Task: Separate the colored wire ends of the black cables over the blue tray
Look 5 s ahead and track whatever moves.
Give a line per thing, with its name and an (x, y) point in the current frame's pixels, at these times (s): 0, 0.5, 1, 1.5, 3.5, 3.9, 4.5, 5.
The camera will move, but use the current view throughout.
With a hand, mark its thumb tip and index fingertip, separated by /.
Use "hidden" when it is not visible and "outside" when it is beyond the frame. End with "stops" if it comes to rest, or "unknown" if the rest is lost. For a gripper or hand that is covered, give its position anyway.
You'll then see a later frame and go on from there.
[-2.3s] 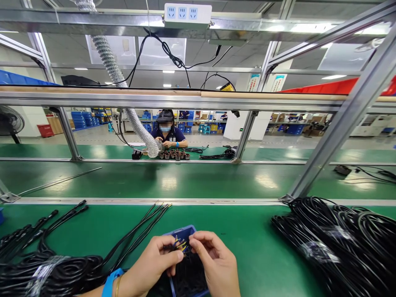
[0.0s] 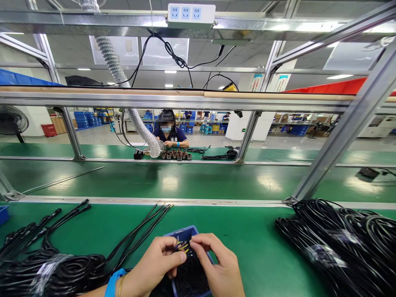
bunch of black cables with colored wire ends: (178, 247) (175, 249) (170, 234) (169, 242) (179, 247) (183, 246) (190, 245) (181, 249)
left hand: (190, 254)/(182, 259) (186, 262)/(175, 252) (179, 236)/(180, 239) (187, 244)/(179, 246) (185, 252)/(178, 257) unknown
right hand: (194, 243)/(190, 243) (191, 245)/(187, 238) (192, 289)/outside (181, 251)/(181, 258) (190, 239)/(184, 236) unknown

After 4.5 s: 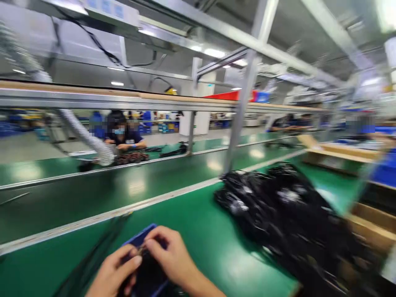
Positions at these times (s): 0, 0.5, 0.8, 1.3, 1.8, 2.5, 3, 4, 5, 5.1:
bunch of black cables with colored wire ends: (140, 251) (130, 259) (131, 259) (130, 263) (123, 255) (126, 256) (123, 254) (127, 257) (127, 260) (128, 261)
left hand: (143, 256)/(135, 264) (137, 261)/(129, 268) (137, 260)/(129, 267) (132, 274)/(129, 266) (127, 256)/(128, 256) (132, 255)/(126, 266) (132, 251)/(128, 258) (134, 255)/(128, 261) (135, 258)/(125, 266) (136, 258)/(127, 266)
right hand: (145, 242)/(141, 247) (138, 249)/(137, 256) (142, 244)/(140, 251) (139, 260)/(138, 263) (138, 269)/(135, 280) (136, 263)/(137, 266) (137, 259)/(134, 266) (138, 247)/(140, 256) (146, 253)/(144, 259) (147, 253)/(144, 260)

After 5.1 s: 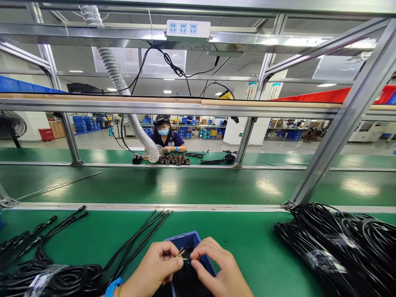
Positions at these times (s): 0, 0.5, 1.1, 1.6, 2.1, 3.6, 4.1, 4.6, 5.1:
left hand: (187, 258)/(176, 261) (187, 256)/(176, 264) (184, 259)/(177, 265) (185, 258)/(178, 263) (181, 272)/(170, 262) (184, 256)/(180, 259) (187, 256)/(183, 261) stops
right hand: (196, 259)/(193, 264) (192, 255)/(191, 258) (195, 255)/(190, 262) (194, 258)/(185, 262) (189, 263)/(184, 266) (195, 249)/(190, 255) (192, 254)/(187, 259) (201, 250)/(190, 244) (200, 252)/(189, 243)

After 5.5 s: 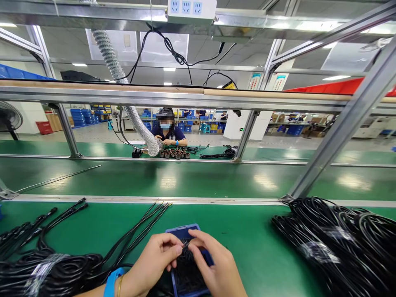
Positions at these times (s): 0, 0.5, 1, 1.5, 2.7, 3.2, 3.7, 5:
bunch of black cables with colored wire ends: (183, 246) (182, 244) (182, 244) (182, 246) (180, 257) hidden hidden (165, 281)
bunch of black cables with colored wire ends: (138, 231) (138, 231) (138, 231) (138, 231) (138, 231) (150, 221) (158, 206) (185, 229)
left hand: (187, 245)/(183, 252) (183, 244)/(180, 250) (185, 247)/(181, 252) (186, 248)/(181, 254) (186, 267)/(181, 255) (141, 248)/(140, 226) (162, 210)/(161, 216) (193, 240)/(191, 241)
right hand: (192, 244)/(188, 233) (186, 245)/(186, 255) (193, 240)/(190, 239) (192, 243)/(188, 243) (188, 259)/(185, 263) unknown

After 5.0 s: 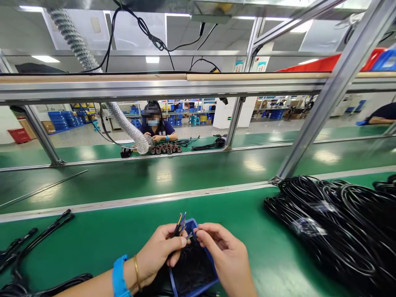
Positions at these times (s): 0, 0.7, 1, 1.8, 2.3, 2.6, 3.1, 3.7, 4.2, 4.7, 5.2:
left hand: (188, 240)/(187, 241) (190, 234)/(186, 238) (193, 239)/(189, 247) (191, 238)/(186, 246) (194, 243)/(188, 253) (192, 243)/(190, 251) (190, 242)/(190, 250) (185, 243)/(179, 241) (179, 226)/(179, 235) (188, 234)/(183, 241) (190, 239)/(187, 244)
right hand: (197, 231)/(196, 230) (189, 236)/(186, 239) (200, 229)/(200, 229) (200, 233)/(197, 223) (199, 237)/(197, 234) (195, 236)/(196, 237) (196, 243)/(191, 232) (187, 256)/(183, 255) (181, 261)/(183, 254) (187, 236)/(185, 244) (190, 231)/(188, 234)

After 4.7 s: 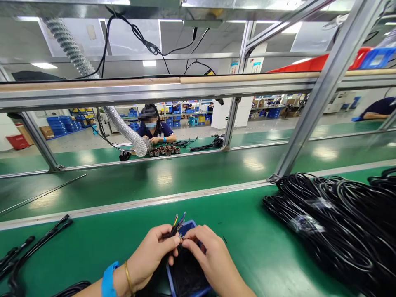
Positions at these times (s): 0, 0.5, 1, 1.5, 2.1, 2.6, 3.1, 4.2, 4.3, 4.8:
bunch of black cables with colored wire ends: (173, 232) (176, 234) (174, 234) (174, 234) (175, 236) (175, 237) (175, 238) (177, 245) (176, 244) (169, 238)
left hand: (186, 236)/(182, 243) (188, 240)/(185, 246) (186, 240)/(182, 246) (185, 239)/(183, 245) (187, 242)/(181, 250) (188, 243)/(181, 251) (187, 246)/(183, 249) (189, 254)/(183, 257) (189, 254)/(183, 257) (187, 255)/(175, 249)
right hand: (185, 238)/(184, 245) (188, 232)/(186, 236) (187, 234)/(186, 240) (184, 237)/(183, 243) (197, 236)/(188, 240) (195, 238)/(187, 243) (193, 241)/(187, 248) (191, 240)/(185, 242) (189, 242)/(186, 241) (187, 250)/(186, 253)

